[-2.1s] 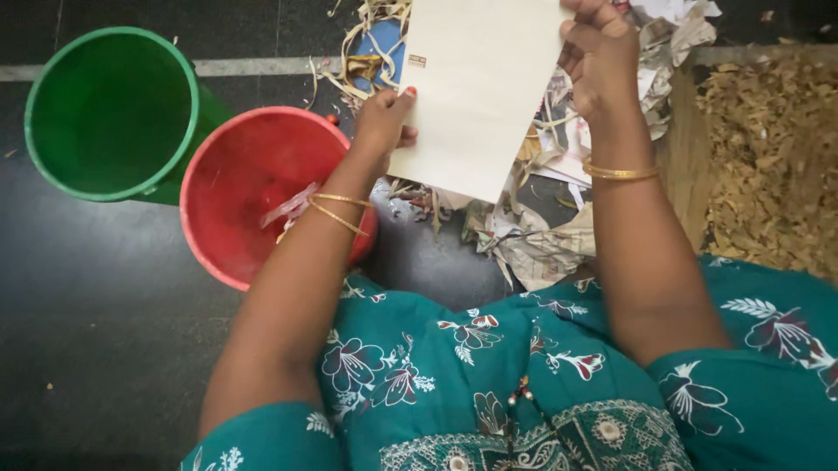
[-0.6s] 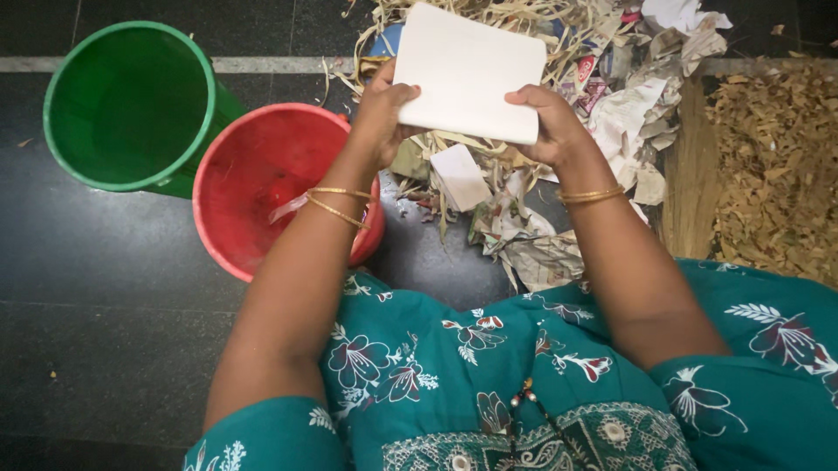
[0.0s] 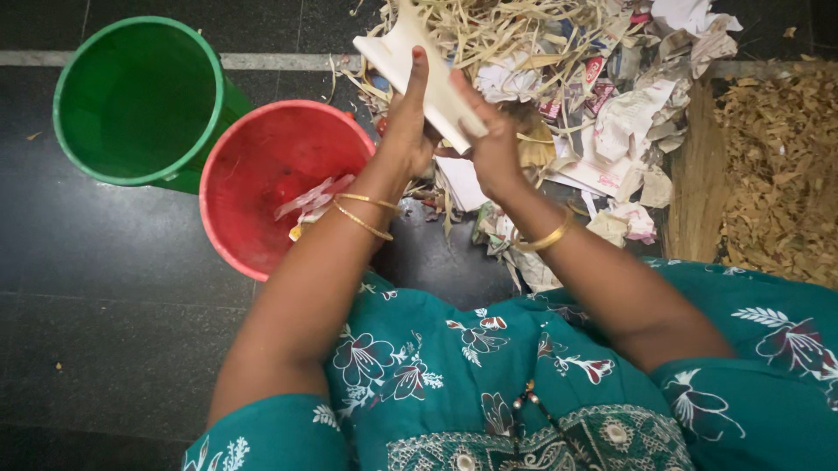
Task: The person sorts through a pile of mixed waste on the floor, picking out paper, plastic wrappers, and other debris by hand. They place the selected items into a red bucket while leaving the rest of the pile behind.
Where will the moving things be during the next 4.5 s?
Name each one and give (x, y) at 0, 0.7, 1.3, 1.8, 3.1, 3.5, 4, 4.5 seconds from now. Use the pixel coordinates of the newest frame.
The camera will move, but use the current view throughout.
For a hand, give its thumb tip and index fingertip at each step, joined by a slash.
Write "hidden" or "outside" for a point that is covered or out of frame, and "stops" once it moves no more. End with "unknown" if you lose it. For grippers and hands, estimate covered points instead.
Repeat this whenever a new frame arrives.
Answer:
cream paper sheet: (422, 76) (401, 82) (427, 82) (415, 102) (299, 128) (255, 135) (283, 145) (316, 181)
left hand: (415, 57)/(440, 66) (413, 71)/(432, 53) (442, 76)/(454, 60) (395, 45)/(411, 26) (267, 47)/(284, 75) (220, 69)/(238, 87) (236, 86)/(191, 98) (314, 107)/(291, 84)
right hand: (460, 119)/(459, 78) (472, 101)/(446, 91) (440, 122)/(437, 105) (430, 133)/(428, 115) (339, 156)/(342, 95) (314, 152)/(294, 105) (343, 152)/(335, 110) (377, 78)/(393, 72)

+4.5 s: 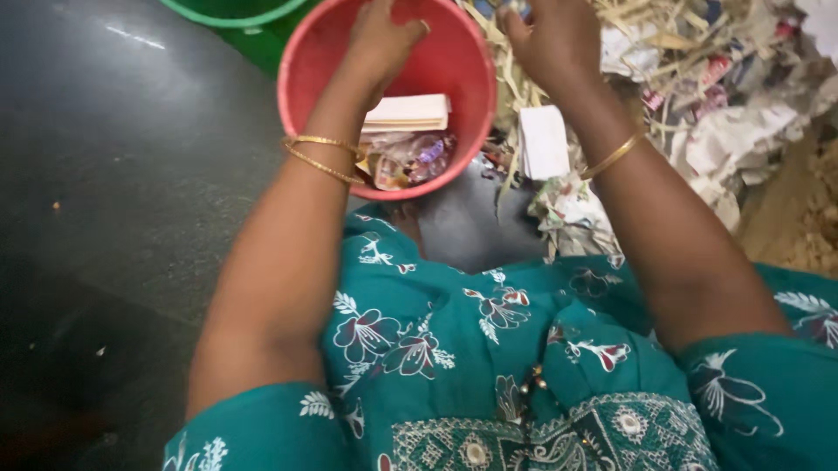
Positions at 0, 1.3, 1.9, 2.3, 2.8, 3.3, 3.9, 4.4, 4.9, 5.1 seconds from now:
small white folded paper: (543, 141) (522, 158) (540, 122) (533, 104) (511, 51) (364, 57) (394, 166) (343, 157) stops
left hand: (423, 30)/outside (496, 135)/(501, 135) (522, 103)/(524, 65) (529, 55)/(515, 20) (494, 45)/(493, 4) (353, 26)/(352, 13) (427, 126)/(413, 104) (517, 114)/(525, 107) (505, 116)/(531, 92) (494, 128)/(524, 90)
right hand: (504, 17)/(523, 15) (543, 167)/(546, 160) (567, 99)/(567, 96) (571, 85)/(568, 78) (571, 75)/(580, 50) (551, 75)/(551, 56) (555, 69)/(555, 58) (652, 117)/(651, 109) (666, 177)/(660, 171) (638, 170)/(635, 165)

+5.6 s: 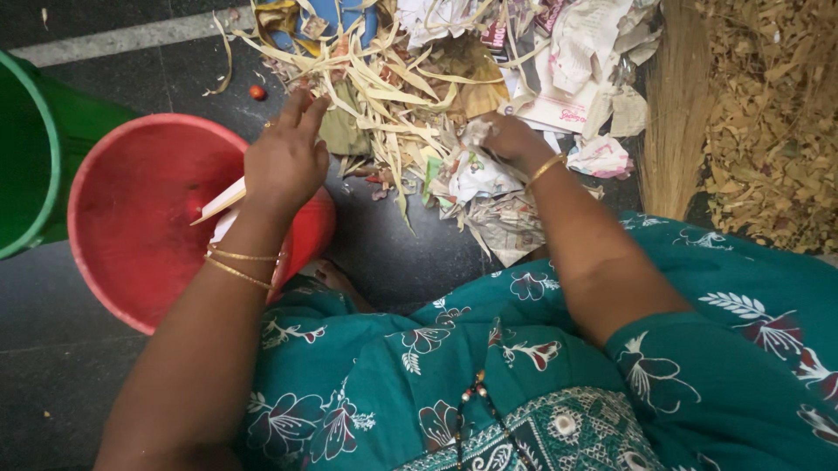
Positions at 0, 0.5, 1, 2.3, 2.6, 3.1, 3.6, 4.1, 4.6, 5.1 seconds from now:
stiff cream card: (557, 110) (557, 110) (534, 106) (455, 99) (305, 205) (253, 172) (134, 210) (79, 217) (88, 206) (113, 207)
left hand: (321, 147)/(324, 99) (319, 148)/(327, 106) (323, 152)/(328, 110) (337, 94)/(360, 92) (339, 119)/(344, 88) (256, 110)/(251, 72) (183, 122)/(157, 99) (107, 160)/(79, 152) (115, 163)/(88, 152) (110, 183)/(110, 168)
right hand: (484, 143)/(482, 122) (504, 102)/(499, 98) (551, 93)/(551, 94) (405, 69)/(422, 71) (341, 201)/(327, 194) (458, 2)/outside (302, 51)/(294, 27) (217, 113)/(219, 91) (223, 107)/(209, 92) (217, 112)/(193, 85)

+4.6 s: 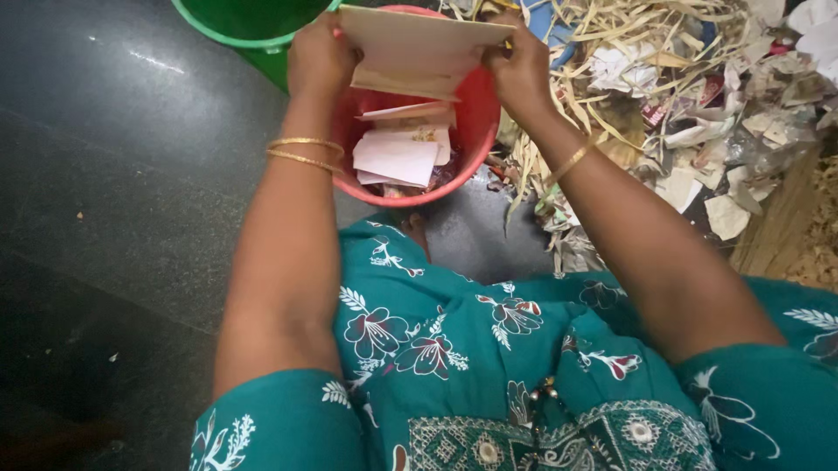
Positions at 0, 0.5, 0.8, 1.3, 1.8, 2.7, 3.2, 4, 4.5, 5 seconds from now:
stiff cream card: (416, 52) (401, 67) (398, 75) (389, 79) (389, 107) stops
clear plastic bag: (757, 157) (757, 157) (757, 157) (757, 157) (757, 157) (757, 157) (757, 157) (773, 167) (787, 154) (777, 41)
left hand: (355, 45)/(342, 26) (339, 57)/(345, 47) (339, 72)/(343, 75) (337, 62)/(328, 65) (324, 76)/(323, 86) (552, 102)/(571, 83) (671, 152)/(687, 120) (658, 149)/(681, 127) (671, 137)/(693, 114) (682, 73)/(698, 44)
right hand: (481, 49)/(484, 32) (456, 52)/(460, 22) (453, 66)/(451, 29) (453, 89)/(443, 63) (457, 93)/(445, 73) (663, 180)/(661, 176) (695, 157)/(698, 155) (722, 179)/(728, 180) (775, 162)/(767, 157) (763, 75)/(752, 65)

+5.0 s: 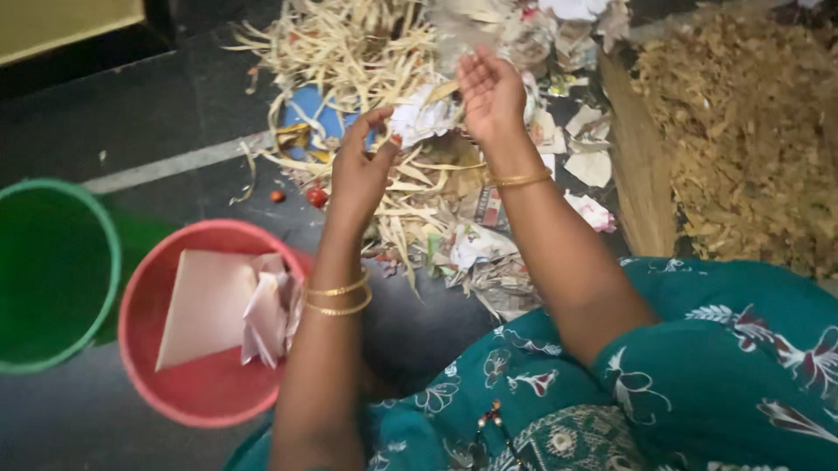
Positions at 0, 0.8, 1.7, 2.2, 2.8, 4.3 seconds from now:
clear plastic bag: (469, 39) (383, 152) (239, 286) (287, 320) stops
left hand: (394, 138)/(388, 108) (373, 177)/(339, 135) (161, 296)/(180, 291) (188, 265)/(201, 256) (386, 220)/(383, 209) (352, 181)/(361, 174)
right hand: (493, 55)/(483, 51) (403, 216)/(392, 197) (418, 283)/(404, 262) (439, 275)/(423, 246) (503, 204)/(497, 175) (463, 170)/(461, 159)

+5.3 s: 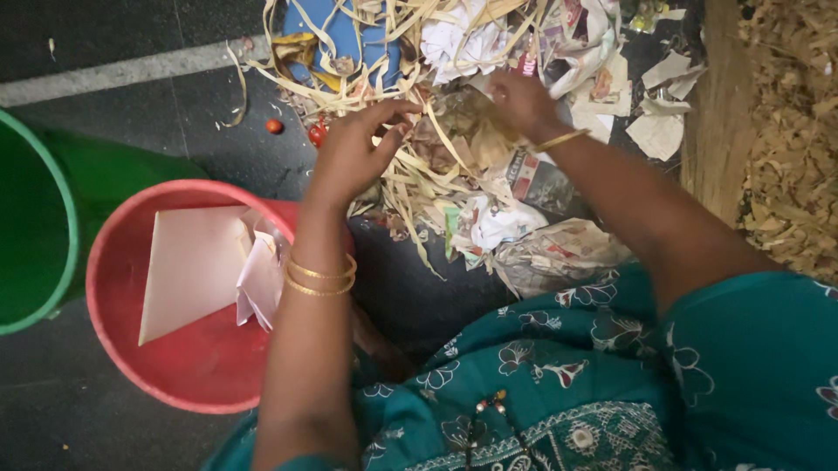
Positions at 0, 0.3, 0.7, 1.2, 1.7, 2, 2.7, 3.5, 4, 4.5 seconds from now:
maroon Smoodh drink carton: (524, 62) (518, 59) (513, 76) (512, 76) (528, 70) (539, 87) (534, 191) (544, 207) (537, 206) (529, 236)
left hand: (399, 130)/(412, 106) (399, 129)/(416, 102) (411, 133)/(425, 112) (407, 133)/(422, 110) (404, 130)/(416, 105) (468, 151)/(473, 110) (500, 189)/(500, 137) (509, 201)/(514, 153) (500, 196)/(511, 148) (477, 180)/(493, 137)
right hand: (485, 105)/(494, 92) (539, 71)/(528, 60) (530, 79)/(509, 71) (522, 94)/(514, 84) (525, 81)/(535, 34) (545, 56)/(545, 37) (620, 195)/(575, 155) (551, 208)/(537, 173) (551, 218)/(554, 194) (543, 241)/(532, 189)

